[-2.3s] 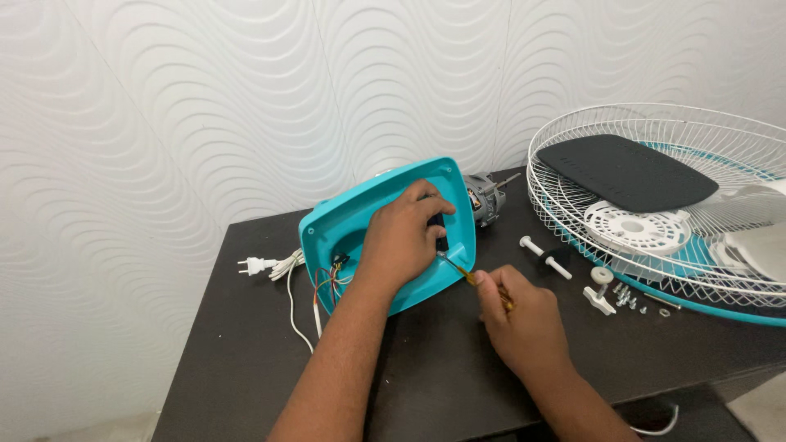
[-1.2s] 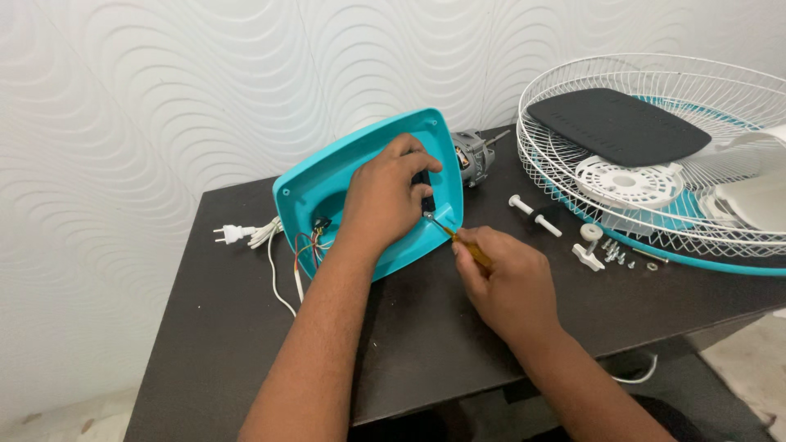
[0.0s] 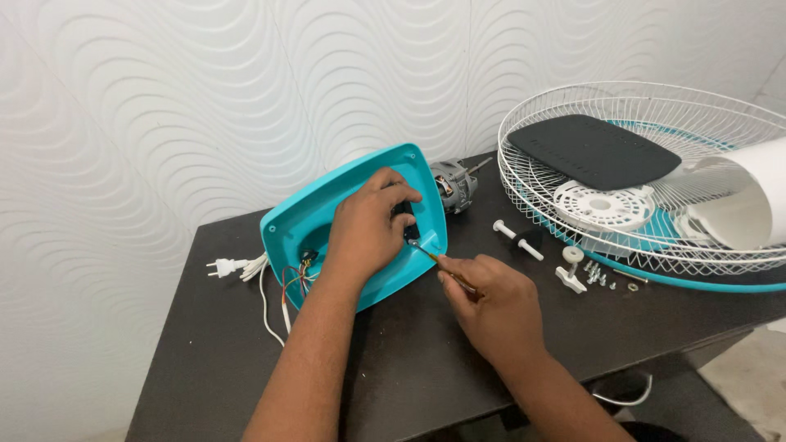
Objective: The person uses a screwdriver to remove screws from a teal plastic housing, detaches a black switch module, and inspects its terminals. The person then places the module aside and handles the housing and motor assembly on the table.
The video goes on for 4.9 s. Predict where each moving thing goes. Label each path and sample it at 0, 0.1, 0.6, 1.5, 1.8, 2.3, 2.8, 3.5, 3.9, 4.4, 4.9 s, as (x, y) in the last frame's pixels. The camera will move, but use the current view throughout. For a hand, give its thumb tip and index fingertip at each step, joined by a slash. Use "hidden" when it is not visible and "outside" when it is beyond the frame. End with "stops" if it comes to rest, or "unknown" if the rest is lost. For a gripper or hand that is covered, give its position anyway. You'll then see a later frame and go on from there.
yellow-handled screwdriver: (446, 269) (446, 263) (444, 268) (445, 267) (442, 265) (444, 265) (445, 263) (411, 300) (420, 300) stops
small silver screw: (411, 242) (411, 242) (411, 242) (411, 242) (411, 242) (411, 242) (411, 242) (411, 242) (410, 245) (424, 240) (505, 255)
right hand: (441, 275)/(442, 258) (445, 270)/(450, 256) (437, 279)/(448, 276) (450, 265)/(454, 265) (440, 276)/(437, 262) (441, 278)/(441, 262) (439, 271)/(436, 248) (409, 301)/(420, 294) (409, 255)/(424, 247) (427, 243)/(430, 240) (456, 229)/(450, 220)

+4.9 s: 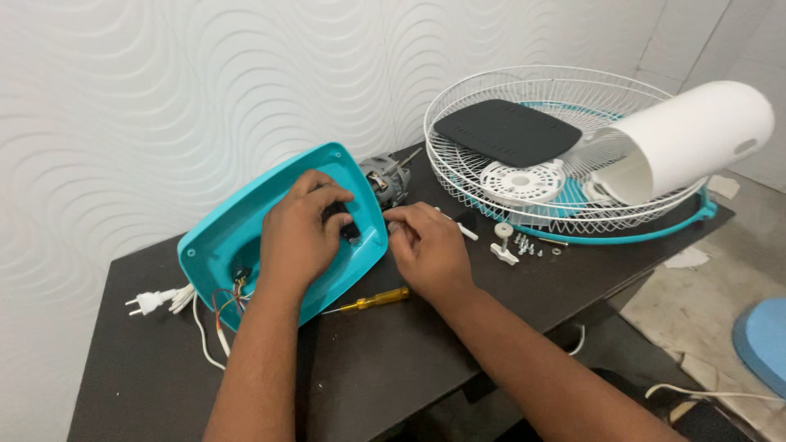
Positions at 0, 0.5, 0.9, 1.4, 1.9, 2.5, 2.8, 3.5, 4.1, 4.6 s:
small silver screw: (445, 245) (533, 250) (538, 258) (544, 269) (541, 266) (533, 256) (540, 251) stops
right hand: (395, 226)/(388, 217) (542, 265)/(542, 254) (542, 276)/(541, 265) (553, 305)/(551, 285) (530, 310)/(536, 280) (527, 308)/(531, 272) (535, 305)/(545, 274) (530, 305)/(542, 268) (527, 306)/(539, 270) (541, 320)/(542, 292)

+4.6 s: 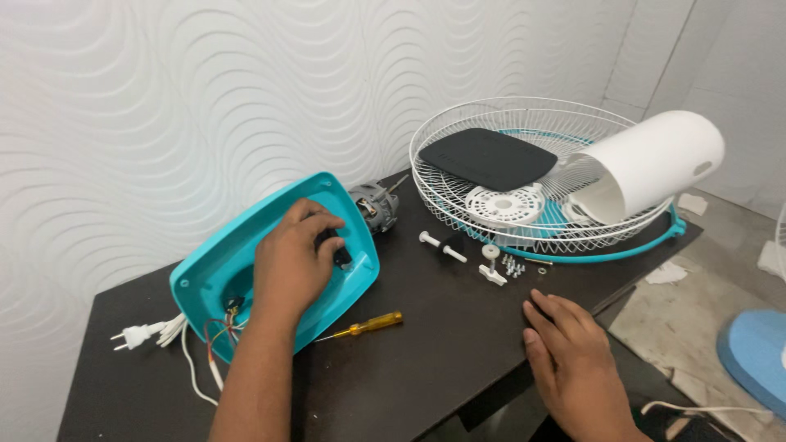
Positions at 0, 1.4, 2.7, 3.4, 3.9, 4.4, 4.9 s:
black switch module with white buttons: (332, 244) (323, 232) (339, 197) (325, 195) (319, 199) (319, 204) (322, 205)
left hand: (341, 243)/(340, 227) (273, 216)/(293, 205) (327, 213)/(308, 197) (314, 208)/(300, 193) (306, 207)/(294, 191) (325, 217)/(290, 188) (325, 221)/(294, 188)
right hand: (529, 337)/(529, 309) (318, 252)/(324, 214) (352, 202)/(352, 182) (355, 194)/(338, 173) (344, 203)/(335, 177) (339, 219)/(334, 185) (338, 218)/(338, 190)

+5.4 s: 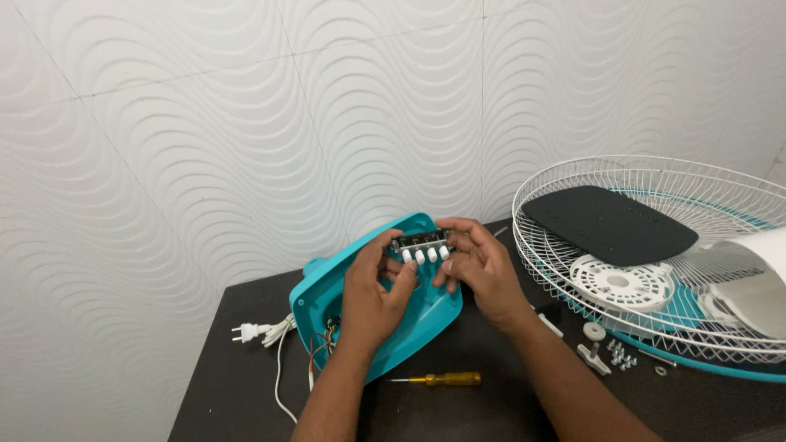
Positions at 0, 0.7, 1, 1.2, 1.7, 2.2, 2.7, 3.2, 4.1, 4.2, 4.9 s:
right hand: (449, 262)/(440, 226) (436, 272)/(439, 232) (435, 266)/(441, 232) (432, 266)/(438, 235) (431, 269)/(439, 228) (431, 265)/(443, 234) (436, 264)/(440, 221) (439, 264)/(439, 226) (446, 262)/(437, 233) (444, 264)/(437, 234) (432, 268)/(436, 238)

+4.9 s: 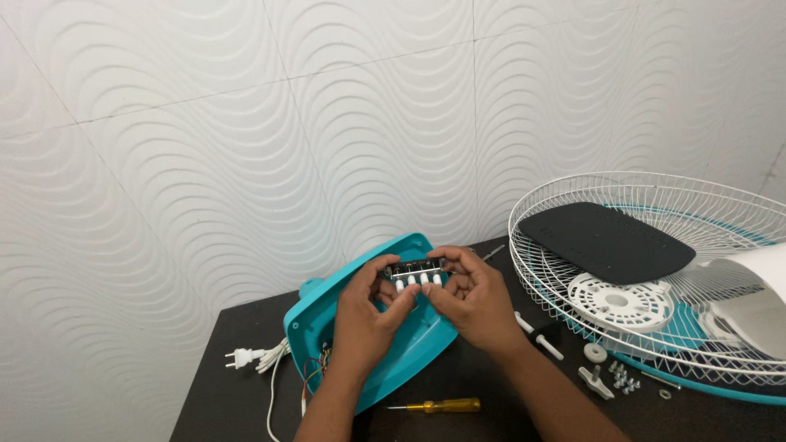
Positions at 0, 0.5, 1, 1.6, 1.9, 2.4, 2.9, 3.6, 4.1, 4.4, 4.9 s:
left hand: (415, 288)/(400, 258) (410, 290)/(400, 256) (410, 290)/(402, 256) (414, 292)/(400, 255) (413, 290)/(400, 253) (411, 289)/(397, 252) (412, 293)/(399, 262) (408, 294)/(401, 259) (411, 292)/(397, 257) (409, 290)/(393, 254) (397, 289)/(393, 252)

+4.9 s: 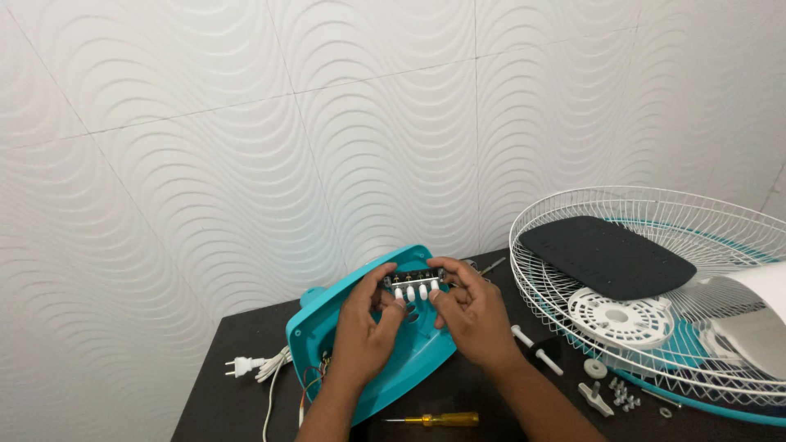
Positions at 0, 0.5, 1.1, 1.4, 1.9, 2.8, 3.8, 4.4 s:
right hand: (433, 295)/(428, 265) (422, 299)/(430, 274) (416, 304)/(432, 270) (422, 304)/(428, 268) (417, 305)/(429, 266) (425, 303)/(427, 272) (419, 312)/(423, 274) (418, 308)/(424, 269)

